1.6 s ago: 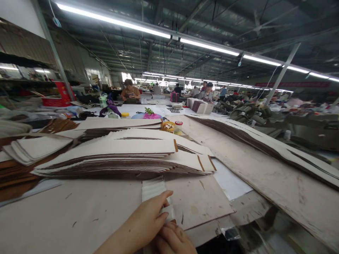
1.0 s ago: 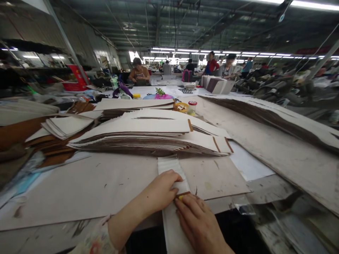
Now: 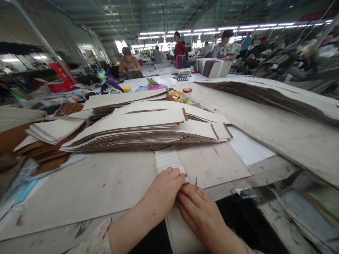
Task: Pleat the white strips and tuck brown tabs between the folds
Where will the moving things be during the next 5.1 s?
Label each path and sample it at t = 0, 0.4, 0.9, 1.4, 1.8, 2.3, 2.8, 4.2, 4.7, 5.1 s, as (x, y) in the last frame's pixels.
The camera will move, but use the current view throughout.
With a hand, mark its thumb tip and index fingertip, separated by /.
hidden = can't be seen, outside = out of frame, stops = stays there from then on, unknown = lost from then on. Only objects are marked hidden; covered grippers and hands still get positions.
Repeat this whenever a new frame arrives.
left hand: (180, 185)/(186, 182) (176, 183)/(184, 181) (168, 186)/(173, 184) (165, 189)/(166, 185) (161, 192)/(163, 185) (160, 192)/(164, 187) (153, 198)/(163, 188) (165, 172)/(165, 176) (175, 176)/(182, 168) (176, 174)/(183, 172)
right hand: (182, 203)/(175, 194) (181, 193)/(177, 195) (179, 188)/(172, 178) (176, 190)/(171, 183) (176, 189)/(163, 184) (175, 189)/(165, 189) (185, 191)/(168, 185) (185, 194)/(174, 184) stops

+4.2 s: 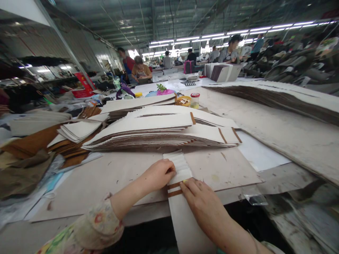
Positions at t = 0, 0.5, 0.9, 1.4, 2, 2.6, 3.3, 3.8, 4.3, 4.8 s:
left hand: (173, 172)/(173, 176) (183, 177)/(189, 170) (184, 175)/(190, 174) (186, 179)/(191, 179) (179, 179)/(183, 175) (174, 182)/(177, 180) (167, 185)/(169, 179) (167, 185)/(170, 181) (163, 188)/(172, 182) (158, 186)/(168, 180)
right hand: (192, 195)/(181, 185) (191, 195)/(181, 184) (191, 195)/(181, 185) (190, 194)/(182, 185) (185, 192)/(183, 192) (184, 191)/(177, 177) (182, 190)/(174, 178) (180, 190)/(171, 182) (179, 190)/(172, 186) (180, 191)/(178, 184)

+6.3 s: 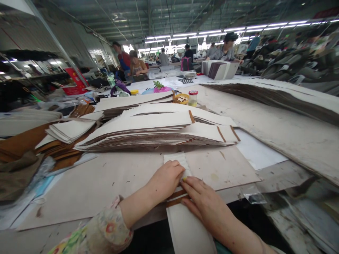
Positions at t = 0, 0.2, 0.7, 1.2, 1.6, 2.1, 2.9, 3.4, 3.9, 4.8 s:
left hand: (181, 173)/(185, 176) (183, 171)/(184, 173) (184, 171)/(179, 173) (181, 175)/(188, 175) (183, 179)/(191, 179) (186, 188)/(189, 186) (174, 181)/(185, 177) (175, 181)/(185, 179) (175, 181)/(185, 180) (167, 187)/(169, 182)
right hand: (184, 198)/(180, 184) (184, 199)/(180, 185) (183, 199)/(180, 185) (185, 200)/(181, 187) (184, 199)/(181, 186) (184, 199)/(182, 190) (186, 188)/(185, 166) (186, 190)/(185, 177) (185, 190)/(186, 182) (178, 186)/(170, 181)

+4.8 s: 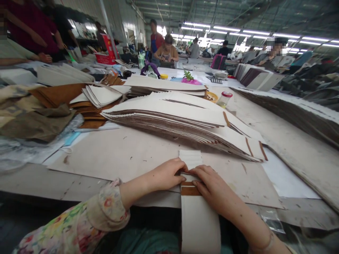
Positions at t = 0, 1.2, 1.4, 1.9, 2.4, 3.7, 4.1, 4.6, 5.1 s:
left hand: (184, 179)/(187, 175) (171, 169)/(179, 168) (179, 165)/(185, 165) (185, 165)/(186, 169) (188, 168)/(191, 170) (202, 172)/(203, 176) (198, 177)/(203, 179) (194, 172)/(197, 173) (187, 173)/(190, 174)
right hand: (196, 182)/(188, 174) (195, 182)/(194, 184) (196, 183)/(193, 184) (197, 183)/(194, 183) (198, 183)/(195, 183) (198, 184)/(196, 183) (199, 184)/(197, 183) (202, 178)/(197, 163) (200, 178)/(192, 174)

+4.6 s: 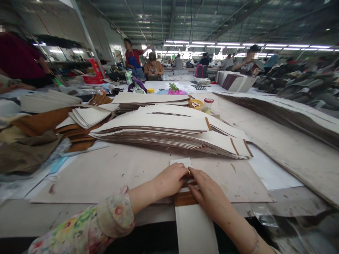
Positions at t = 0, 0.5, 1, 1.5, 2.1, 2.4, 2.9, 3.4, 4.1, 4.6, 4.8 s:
stack of white strips with brown folded ends: (190, 207) (190, 207) (189, 207) (187, 211) stops
left hand: (186, 180)/(189, 180) (179, 182)/(182, 182) (173, 184)/(176, 179) (173, 185)/(175, 186) (166, 181)/(172, 180) (172, 174)/(176, 175) (179, 174)/(178, 176) (197, 167)/(199, 163) (187, 175)/(195, 176) (191, 178)/(196, 179) (191, 179)/(193, 183)
right hand: (193, 185)/(187, 170) (192, 185)/(184, 183) (191, 185)/(181, 183) (190, 189)/(177, 188) (190, 191)/(177, 188) (191, 191)/(179, 186) (191, 192)/(180, 186) (188, 192)/(179, 185) (191, 188)/(185, 188) stops

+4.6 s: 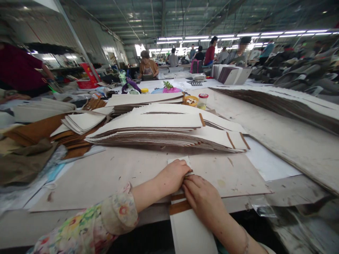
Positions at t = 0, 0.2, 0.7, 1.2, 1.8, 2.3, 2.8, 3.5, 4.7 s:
stack of white strips with brown folded ends: (186, 210) (185, 210) (186, 204) (187, 203) (186, 204) (185, 205) (185, 206) stops
left hand: (187, 175)/(192, 177) (187, 177)/(189, 181) (184, 175)/(189, 176) (172, 178)/(176, 174) (173, 179)/(175, 179) (170, 182)/(172, 178) (167, 183)/(172, 182) (168, 168)/(171, 168) (186, 168)/(192, 163)
right hand: (187, 185)/(181, 185) (189, 186)/(184, 186) (192, 178)/(186, 160) (191, 180)/(179, 170) (187, 180)/(179, 180) (187, 182)/(173, 179) (185, 183)/(176, 184) stops

